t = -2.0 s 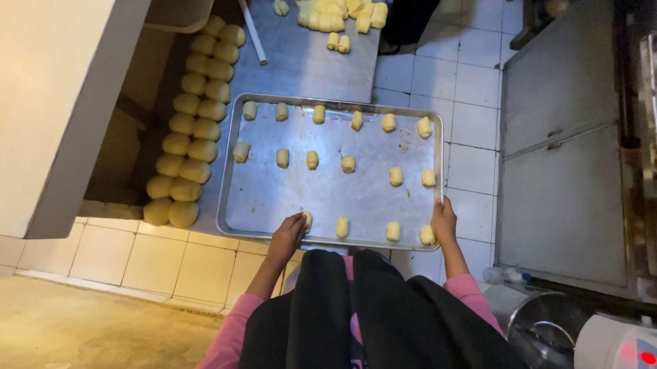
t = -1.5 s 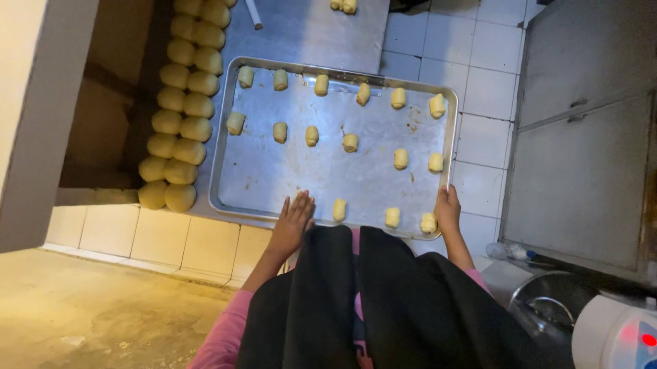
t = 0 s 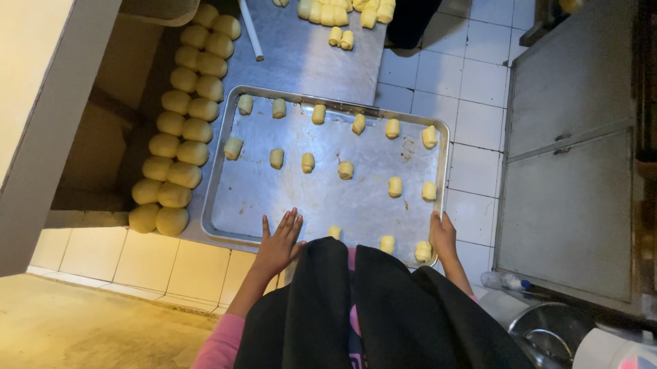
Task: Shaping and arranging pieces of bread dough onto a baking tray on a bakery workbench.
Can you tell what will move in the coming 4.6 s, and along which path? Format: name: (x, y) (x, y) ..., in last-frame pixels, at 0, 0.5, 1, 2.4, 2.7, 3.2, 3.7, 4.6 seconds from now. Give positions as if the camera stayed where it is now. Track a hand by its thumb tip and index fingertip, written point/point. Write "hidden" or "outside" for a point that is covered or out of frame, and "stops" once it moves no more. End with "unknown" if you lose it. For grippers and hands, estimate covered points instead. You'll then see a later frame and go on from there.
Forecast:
metal baking tray: (325, 176) (322, 175) (323, 174) (311, 177) stops
small rolled dough piece: (336, 37) (336, 37) (336, 37) (328, 35) (334, 29) (279, 201) (235, 264) (202, 276)
small rolled dough piece: (347, 40) (347, 40) (347, 40) hidden hidden (299, 203) (254, 266) (270, 271)
left hand: (303, 241)/(299, 215) (308, 222)/(303, 199) (308, 223)/(303, 197) (267, 210)/(251, 192) (270, 213)/(253, 194) (270, 207)/(272, 198) (255, 254)/(260, 242) (223, 261)/(230, 253)
right hand: (435, 213)/(432, 212) (438, 204)/(436, 203) (438, 201)/(434, 204) (342, 43)/(330, 34) (339, 39)/(342, 25) (296, 210)/(285, 190) (259, 270)/(251, 234) (274, 260)/(275, 249)

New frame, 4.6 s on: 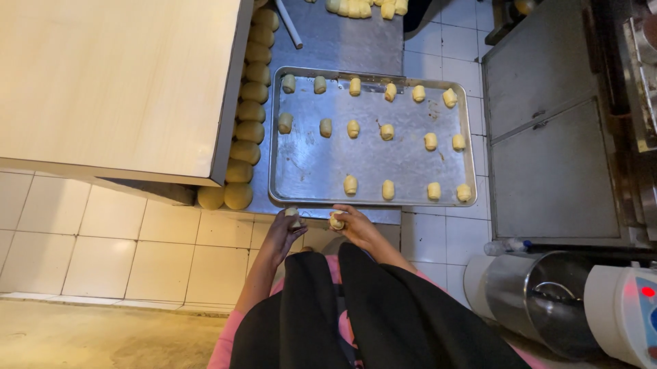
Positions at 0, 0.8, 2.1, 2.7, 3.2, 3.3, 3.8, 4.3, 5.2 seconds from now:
small rolled dough piece: (351, 184) (351, 184) (351, 184) (351, 184) (357, 171) (359, 172) (362, 173) (348, 182) (348, 182)
small rolled dough piece: (293, 216) (296, 200) (290, 166) (298, 171) (300, 175) (300, 174) (293, 177) (286, 180) (286, 180)
small rolled dough piece: (337, 220) (344, 197) (332, 172) (331, 171) stops
left hand: (294, 215)/(297, 210) (292, 203)/(292, 193) (293, 167)/(293, 157) (305, 180)/(294, 169) (300, 181)/(300, 166) (300, 181)/(300, 168) (320, 175)/(321, 160) (337, 187)/(340, 176) (341, 130)/(336, 108)
right hand: (337, 213)/(333, 207) (349, 188)/(340, 190) (328, 173)/(333, 166) (326, 174)/(334, 168) (351, 176)/(356, 158) (356, 177)/(356, 164) (360, 179)/(361, 166) (368, 183)/(374, 166) (457, 160)/(460, 152)

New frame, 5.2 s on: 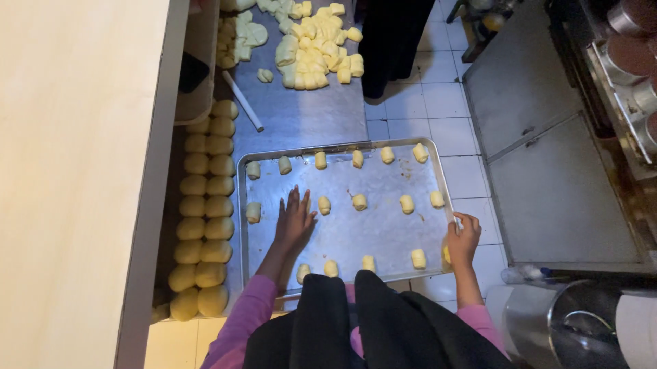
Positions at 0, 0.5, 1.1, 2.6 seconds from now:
left hand: (314, 215)/(305, 191) (259, 210)/(256, 190) (269, 217)/(249, 198) outside
right hand: (452, 223)/(453, 214) (463, 226)/(464, 218) (485, 260)/(486, 257) (391, 342)/(390, 343)

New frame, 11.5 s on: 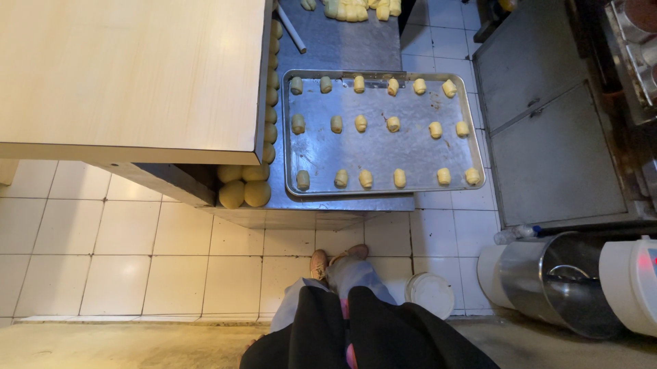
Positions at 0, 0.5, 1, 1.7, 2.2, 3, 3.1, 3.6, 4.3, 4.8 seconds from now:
metal baking tray: (381, 132) (381, 132) (381, 132) (387, 133) (398, 126) (399, 121) stops

